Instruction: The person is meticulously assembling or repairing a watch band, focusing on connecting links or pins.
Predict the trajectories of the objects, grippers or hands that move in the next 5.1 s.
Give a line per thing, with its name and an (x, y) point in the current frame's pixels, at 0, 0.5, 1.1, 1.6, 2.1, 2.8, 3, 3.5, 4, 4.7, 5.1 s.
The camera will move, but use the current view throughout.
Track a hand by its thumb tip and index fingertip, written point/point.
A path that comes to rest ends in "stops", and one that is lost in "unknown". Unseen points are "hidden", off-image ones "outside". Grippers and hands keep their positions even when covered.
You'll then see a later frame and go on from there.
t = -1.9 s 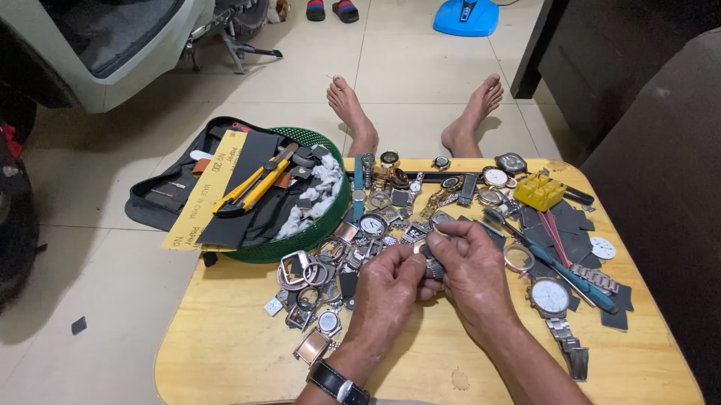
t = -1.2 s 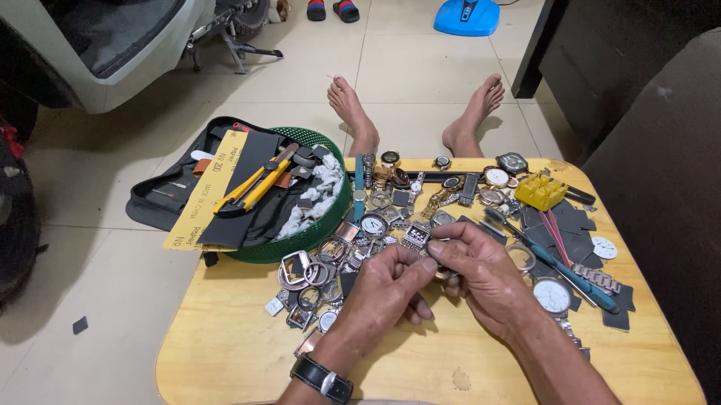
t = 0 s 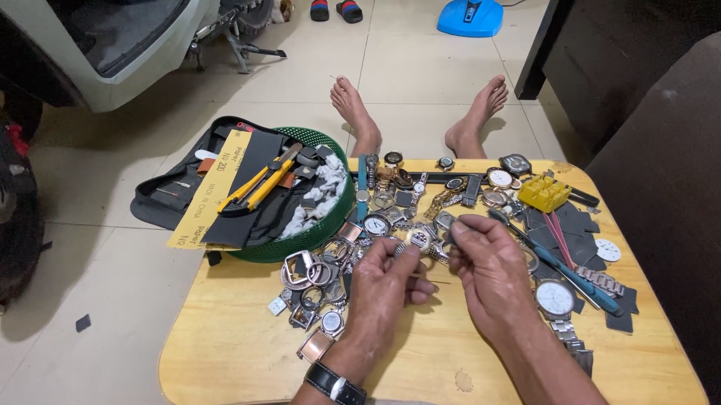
gold-bezel watch case with metal link band: (417, 242) (425, 248) (430, 254) (427, 255) (430, 258) (425, 256) stops
small dark sandpaper piece: (452, 235) (431, 253) (439, 243) (432, 248) (437, 242) (432, 250) (431, 250) (434, 248) (436, 245) (433, 252) (431, 252)
left hand: (416, 252)/(413, 251) (417, 253)/(428, 269) stops
right hand: (459, 233)/(460, 220) (429, 253)/(432, 229) (440, 239)/(446, 225) (434, 247)/(443, 224) (437, 239)/(446, 222) (435, 244)/(442, 224) (431, 246)/(439, 222) (435, 242)/(441, 224) (437, 240)/(443, 225) (434, 243)/(443, 222) (432, 245)/(440, 224)

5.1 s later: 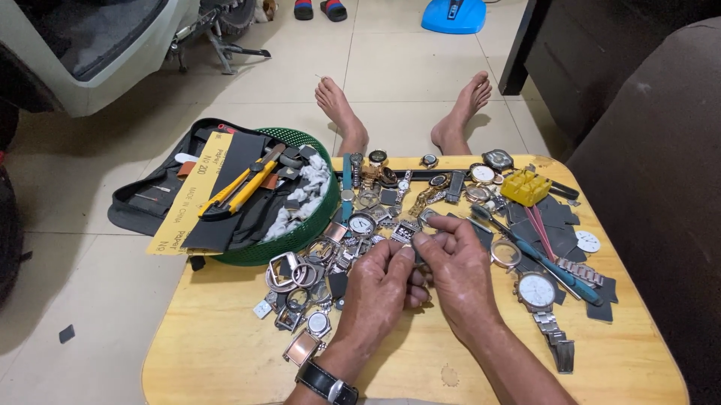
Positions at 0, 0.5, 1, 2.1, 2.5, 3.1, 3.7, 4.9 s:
left hand: (411, 254)/(418, 266) (406, 251)/(417, 260) (409, 252)/(423, 263) (402, 249)/(413, 251) (402, 250)/(411, 249) (406, 253)/(416, 256) (401, 249)/(407, 244) (407, 254)/(415, 260)
right hand: (418, 242)/(426, 221) (419, 246)/(427, 219) (418, 239)/(428, 219) (414, 250)/(421, 223) (411, 249)/(418, 226) (415, 248)/(412, 234) (411, 247)/(417, 225) (421, 242)/(430, 224)

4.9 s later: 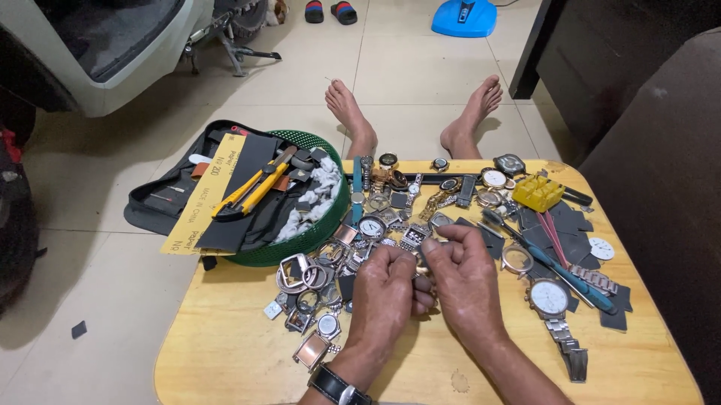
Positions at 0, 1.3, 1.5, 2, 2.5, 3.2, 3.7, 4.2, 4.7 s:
left hand: (413, 260)/(420, 266) (426, 273)/(424, 263) (418, 268)/(421, 258) (420, 270)/(424, 256) (418, 269)/(425, 255) (416, 266)/(424, 259) (411, 263)/(422, 257) (408, 261)/(417, 256) (414, 264)/(423, 263)
right hand: (426, 248)/(436, 230) (433, 238)/(441, 229) (428, 252)/(438, 229) (431, 247)/(441, 226) (438, 237)/(441, 229) (434, 241)/(437, 230) (434, 243)/(439, 230) (429, 249)/(438, 227) (434, 236)/(439, 229)

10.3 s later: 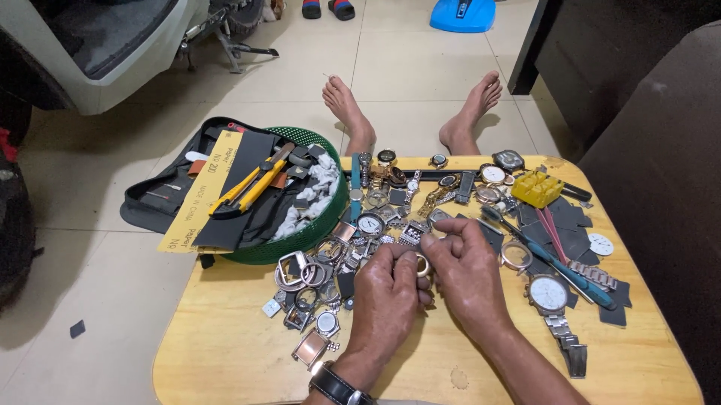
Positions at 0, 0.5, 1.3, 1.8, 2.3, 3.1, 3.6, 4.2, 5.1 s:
left hand: (416, 260)/(425, 260) (410, 258)/(419, 257) (411, 257)/(420, 255) (413, 259)/(421, 258) (413, 258)/(419, 257) (412, 258)/(420, 257) (413, 257)/(419, 257) (415, 259)/(425, 261) (415, 266)/(408, 238)
right hand: (426, 243)/(436, 227) (424, 248)/(432, 229) (423, 250)/(422, 241) (426, 241)/(427, 231) stops

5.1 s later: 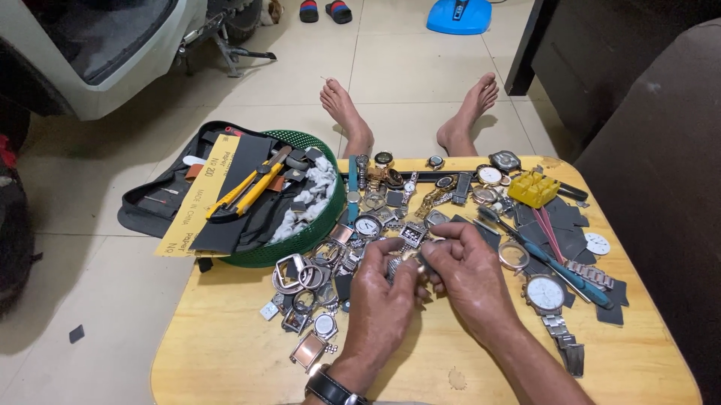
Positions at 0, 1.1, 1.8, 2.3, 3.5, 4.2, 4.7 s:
small dark sandpaper piece: (424, 258) (430, 252) (416, 261) (409, 268) (433, 245) (432, 250) (424, 258)
left hand: (414, 267)/(407, 239) (421, 262)/(412, 254) (406, 265)/(405, 246) (397, 260)/(390, 239) (422, 266)/(419, 255) (422, 263)/(426, 260) (418, 264)/(429, 265)
right hand: (427, 252)/(431, 231) (436, 246)/(438, 228) (418, 254)/(416, 244) (412, 267)/(418, 238) (437, 241)/(441, 229) (434, 245)/(439, 227) (427, 255)/(432, 230)

